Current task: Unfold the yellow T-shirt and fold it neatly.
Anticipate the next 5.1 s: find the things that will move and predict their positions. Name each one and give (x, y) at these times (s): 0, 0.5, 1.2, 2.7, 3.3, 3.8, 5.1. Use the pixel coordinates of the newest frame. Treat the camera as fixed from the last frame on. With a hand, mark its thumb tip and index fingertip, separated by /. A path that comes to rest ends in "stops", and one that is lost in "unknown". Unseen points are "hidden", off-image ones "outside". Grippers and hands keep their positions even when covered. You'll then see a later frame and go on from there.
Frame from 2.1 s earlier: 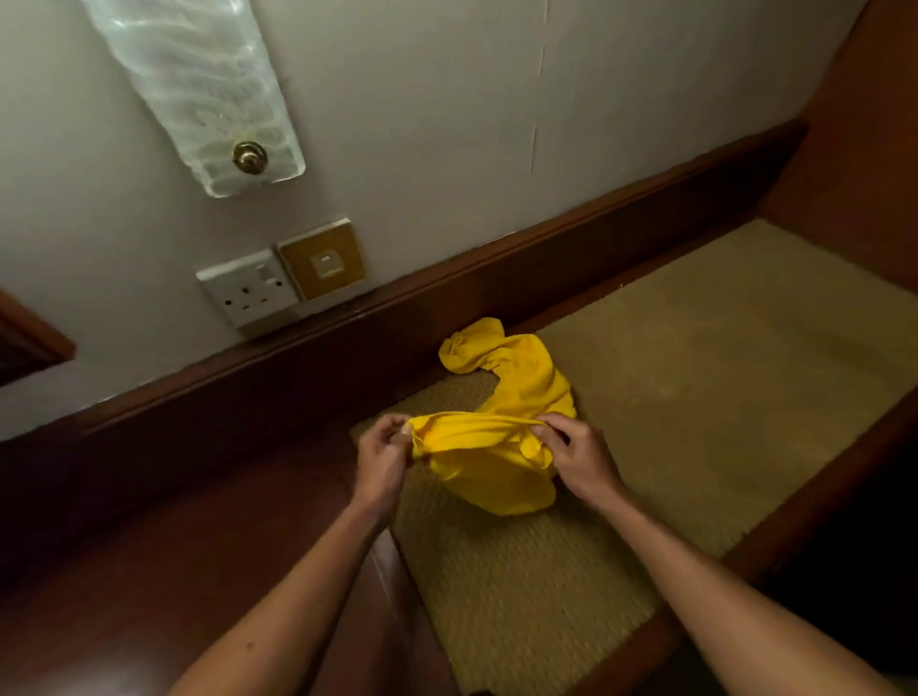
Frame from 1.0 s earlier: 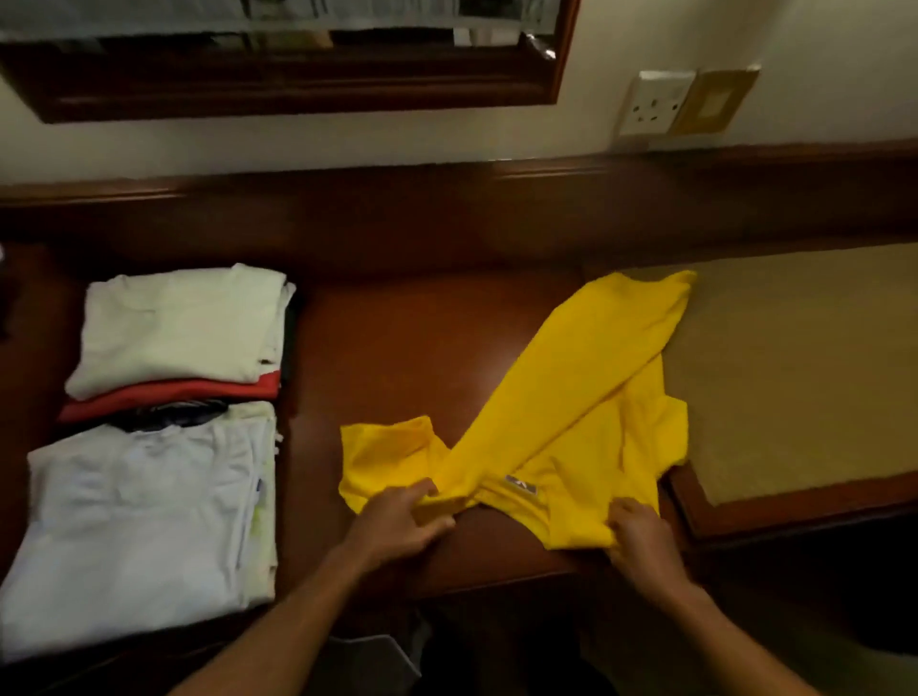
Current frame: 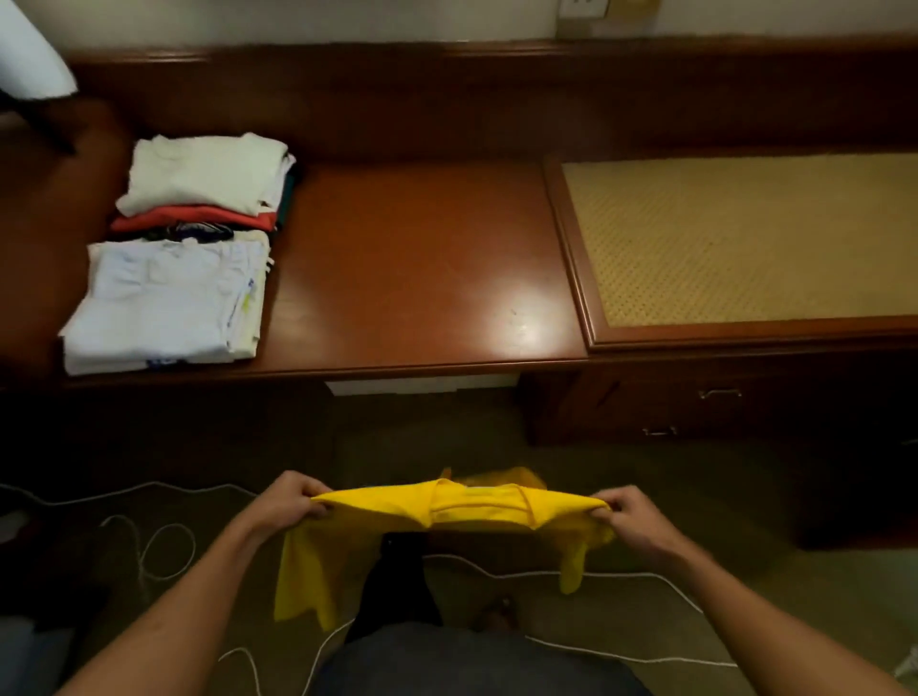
yellow T-shirt: (459, 509) (479, 489) (496, 366) (463, 238) (471, 230) (456, 242) (568, 210)
left hand: (320, 515)/(334, 511) (296, 445)/(313, 447) (314, 320)/(338, 285) (431, 203)/(421, 189) (446, 192)/(432, 167) (539, 243)/(542, 219) (632, 176)/(635, 167)
right hand: (593, 514)/(582, 520) (666, 462)/(648, 459) (702, 320)/(656, 288) (495, 205)/(502, 191) (510, 174)/(519, 165) (589, 223)/(588, 226) (637, 213)/(648, 219)

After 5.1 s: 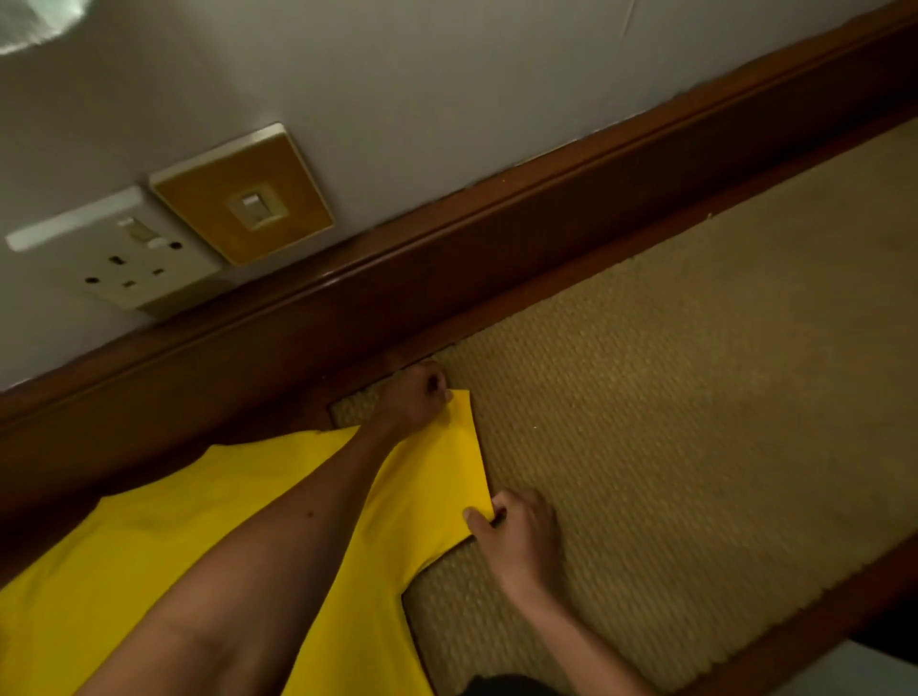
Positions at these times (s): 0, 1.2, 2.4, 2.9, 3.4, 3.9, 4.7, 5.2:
yellow T-shirt: (344, 596) outside outside outside outside outside outside outside
left hand: (444, 396)/(440, 399) outside outside outside outside outside outside outside
right hand: (465, 508)/(486, 523) outside outside outside outside outside (343, 692)/(357, 627) outside

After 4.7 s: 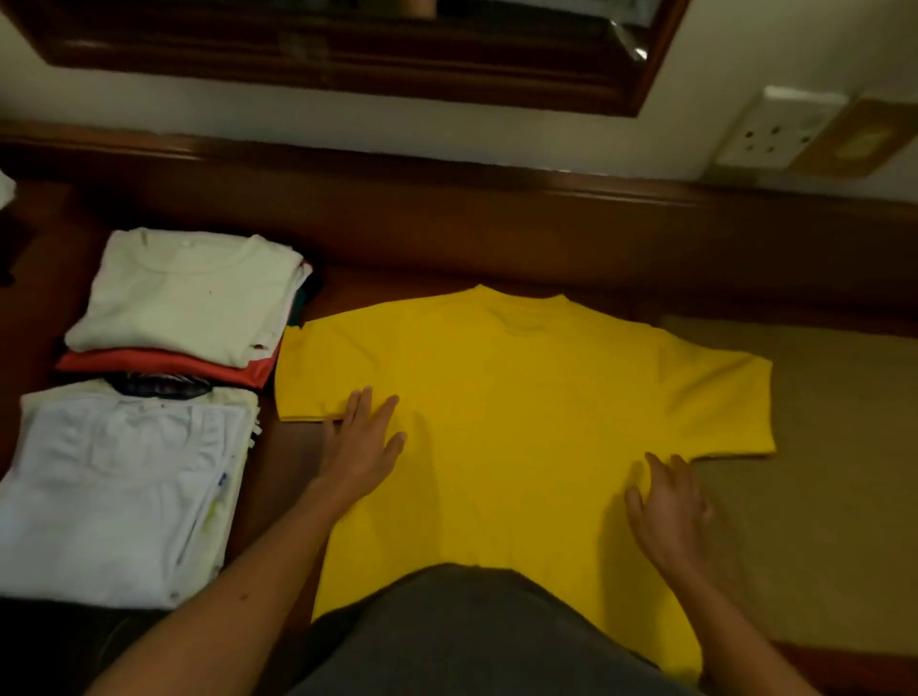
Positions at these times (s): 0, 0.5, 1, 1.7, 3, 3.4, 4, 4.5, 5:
yellow T-shirt: (509, 452) (526, 493) (533, 517) (506, 477) (529, 487) (578, 501) (573, 491) (578, 505) (574, 492)
left hand: (402, 432)/(392, 396) (349, 603)/(337, 600) (339, 613)/(331, 596) (309, 450)/(336, 439) (431, 393)/(451, 399) (527, 412)/(539, 415) (488, 550)/(482, 488) (427, 537)/(430, 506) (432, 435)/(410, 427)
right hand: (633, 494)/(652, 462) (686, 619)/(700, 609) (722, 617)/(741, 603) (349, 673)/(360, 661) outside outside (537, 692)/outside (539, 661)/(538, 680) (518, 488)/(513, 462)

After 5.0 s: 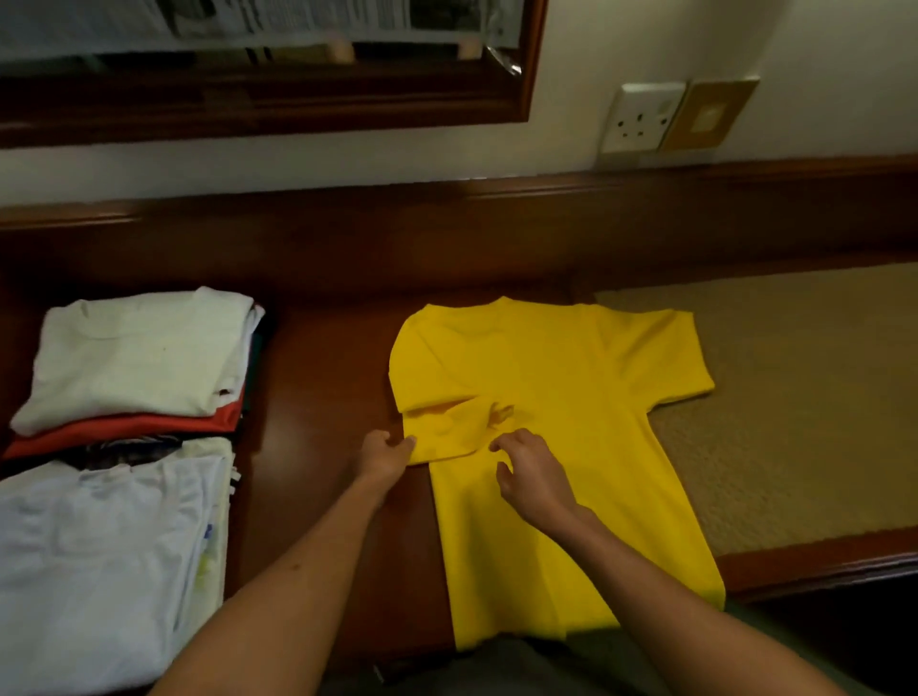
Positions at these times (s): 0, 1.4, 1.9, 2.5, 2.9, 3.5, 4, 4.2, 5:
yellow T-shirt: (552, 459) (541, 408) (534, 426) (548, 407) (540, 402) (544, 459) (561, 482) (562, 485) (550, 479)
left hand: (412, 437)/(389, 437) (461, 317)/(451, 313) (587, 344)/(555, 338) (446, 323)/(449, 326) (412, 323)/(410, 319) (464, 594)/(449, 620) (476, 635)/(447, 626) (463, 627)/(442, 605) (454, 579)/(457, 535)
right hand: (500, 462)/(491, 441) (560, 369)/(573, 368) (548, 386)/(566, 398) (462, 409)/(458, 392) (445, 432)/(436, 414) (578, 622)/(573, 584) (589, 646)/(574, 572) (581, 643)/(575, 568) (694, 662)/(701, 630)

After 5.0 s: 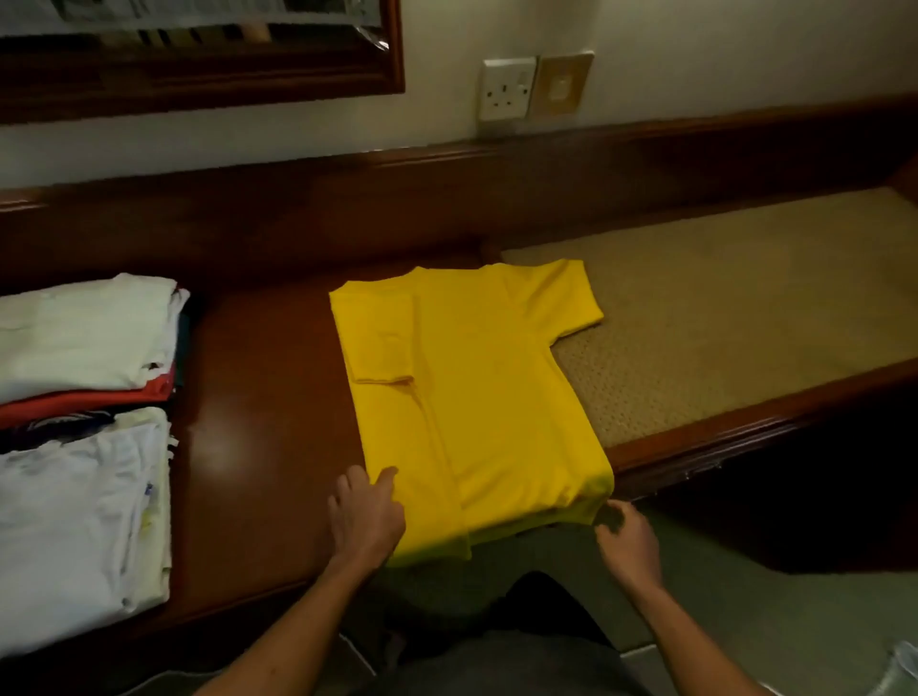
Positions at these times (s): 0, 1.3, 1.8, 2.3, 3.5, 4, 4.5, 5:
yellow T-shirt: (466, 402) (500, 384) (440, 401) (433, 401) (433, 365) (425, 358) (421, 366) (424, 369)
left hand: (388, 495)/(389, 462) (536, 315)/(536, 315) (455, 327)/(458, 324) (417, 352)/(415, 338) (444, 319)/(436, 303) (381, 320)/(380, 304) (361, 302)/(357, 311) (345, 301)/(343, 302)
right hand: (597, 533)/(603, 510) (611, 486)/(615, 484) (510, 547)/(514, 523) (488, 570)/(489, 559) (475, 299)/(485, 304) (440, 291)/(438, 300) (364, 355)/(378, 345) (371, 356)/(358, 351)

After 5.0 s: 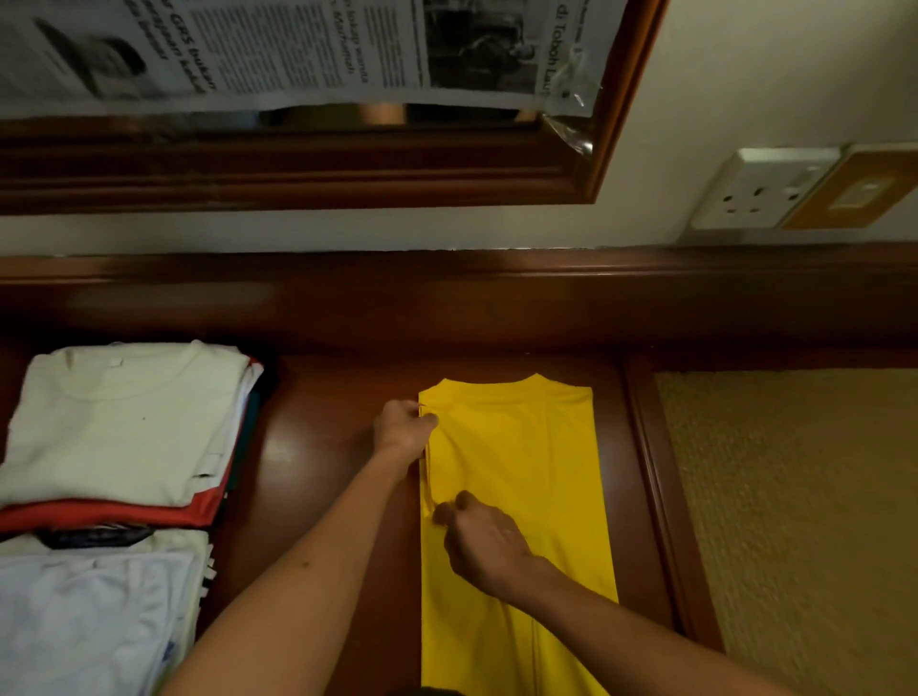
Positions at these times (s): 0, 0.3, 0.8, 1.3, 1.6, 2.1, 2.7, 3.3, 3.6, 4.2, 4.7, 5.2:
yellow T-shirt: (516, 531) (515, 527) (520, 543) (521, 547) (523, 540) (520, 598) (520, 598) outside outside (524, 620) (522, 595) (519, 610)
left hand: (433, 417)/(430, 414) (452, 403)/(454, 391) (533, 435)/(537, 419) (536, 473)/(526, 430) (530, 560)/(536, 507) outside outside outside outside (432, 629)/(443, 654) (433, 624)/(431, 629) outside
right hand: (451, 525)/(436, 504) (441, 526)/(451, 510) (582, 537)/(590, 546) (590, 528)/(597, 499) (584, 539)/(578, 507) outside outside outside outside (635, 614)/(617, 655) (615, 607)/(617, 604) outside

